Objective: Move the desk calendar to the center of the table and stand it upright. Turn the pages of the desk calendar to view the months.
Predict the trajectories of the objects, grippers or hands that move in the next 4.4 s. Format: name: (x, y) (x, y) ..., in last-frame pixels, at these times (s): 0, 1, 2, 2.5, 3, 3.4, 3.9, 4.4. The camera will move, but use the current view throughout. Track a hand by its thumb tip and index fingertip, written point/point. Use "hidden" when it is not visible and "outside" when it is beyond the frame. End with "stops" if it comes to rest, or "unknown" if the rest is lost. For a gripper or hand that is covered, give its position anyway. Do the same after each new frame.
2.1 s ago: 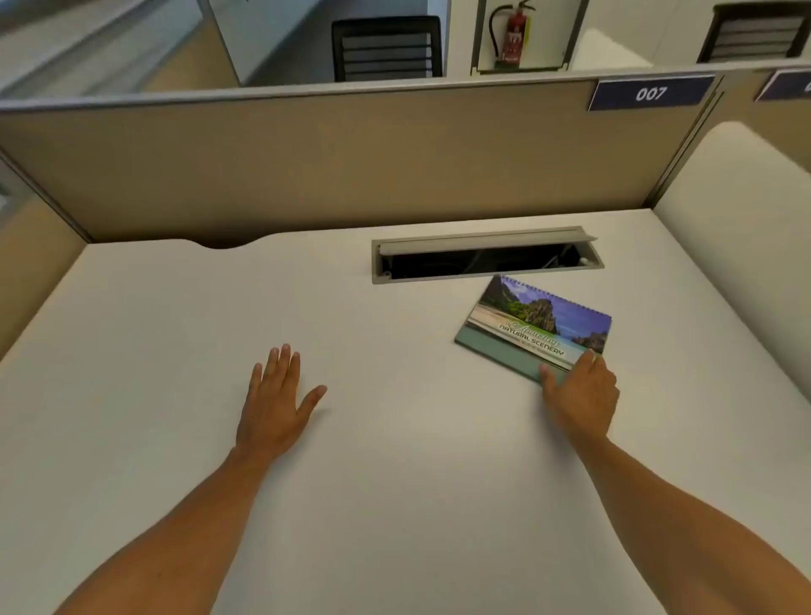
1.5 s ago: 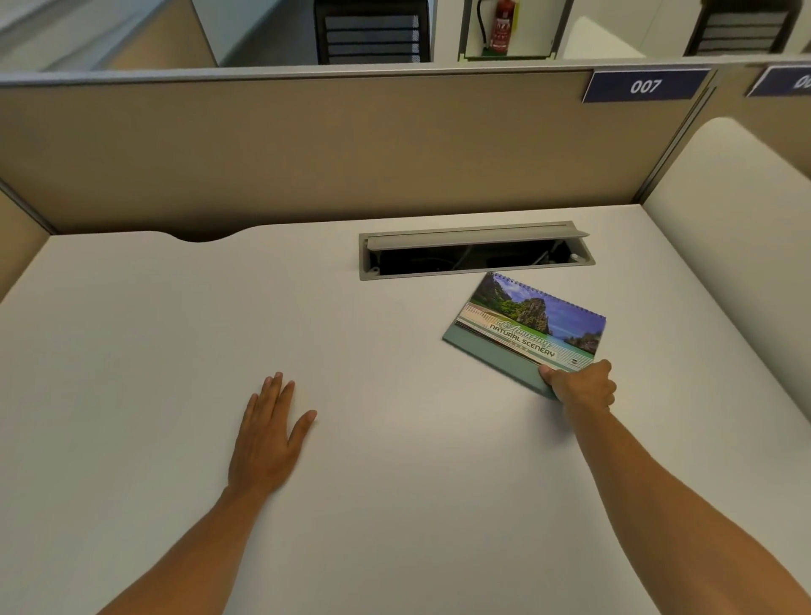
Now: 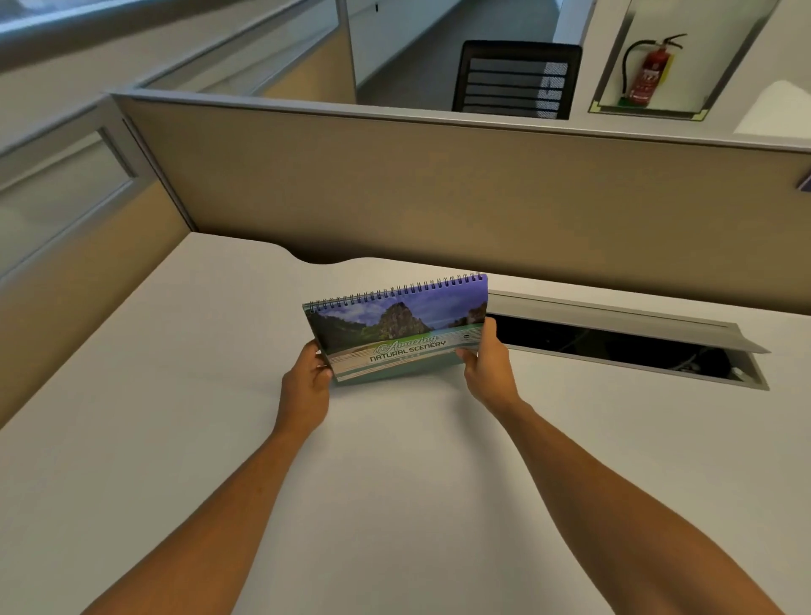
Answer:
spiral-bound desk calendar with scenery photos: (398, 330) (402, 317) (397, 311) (402, 315) stops
left hand: (322, 371)/(329, 348) (347, 370)/(338, 347) (346, 369)/(340, 353) stops
right hand: (459, 352)/(466, 326) (455, 349)/(471, 326) (534, 220)/(484, 238) (470, 308)/(482, 305) (464, 339)/(477, 330) (478, 338)/(479, 350) (499, 212)/(457, 216) (459, 322)/(468, 317)

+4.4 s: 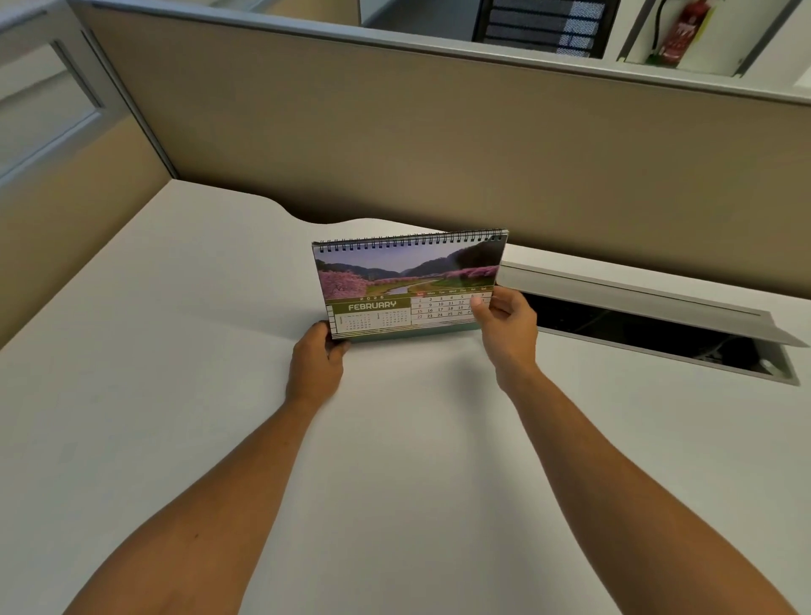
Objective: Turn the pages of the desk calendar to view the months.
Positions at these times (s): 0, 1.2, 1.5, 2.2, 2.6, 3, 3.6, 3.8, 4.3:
right hand: (474, 299)/(484, 293) (534, 253)/(515, 263) (550, 158)/(487, 162) (477, 309)/(490, 294) (500, 307)/(500, 313) (530, 250)/(500, 264) (491, 263)/(507, 246) (473, 288)/(485, 271) (486, 300)/(500, 286)

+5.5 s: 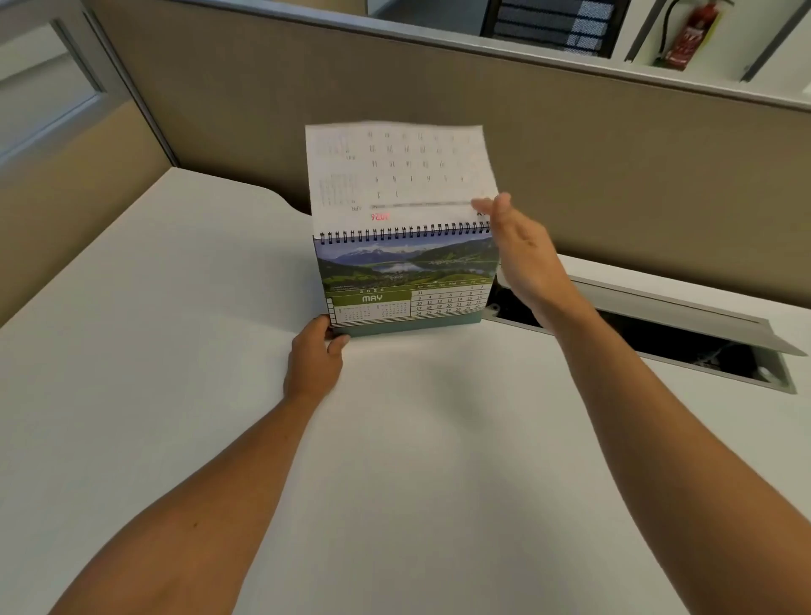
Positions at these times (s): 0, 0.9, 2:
right hand: (496, 199)/(467, 205) (477, 299)/(494, 294) (583, 184)/(508, 195)

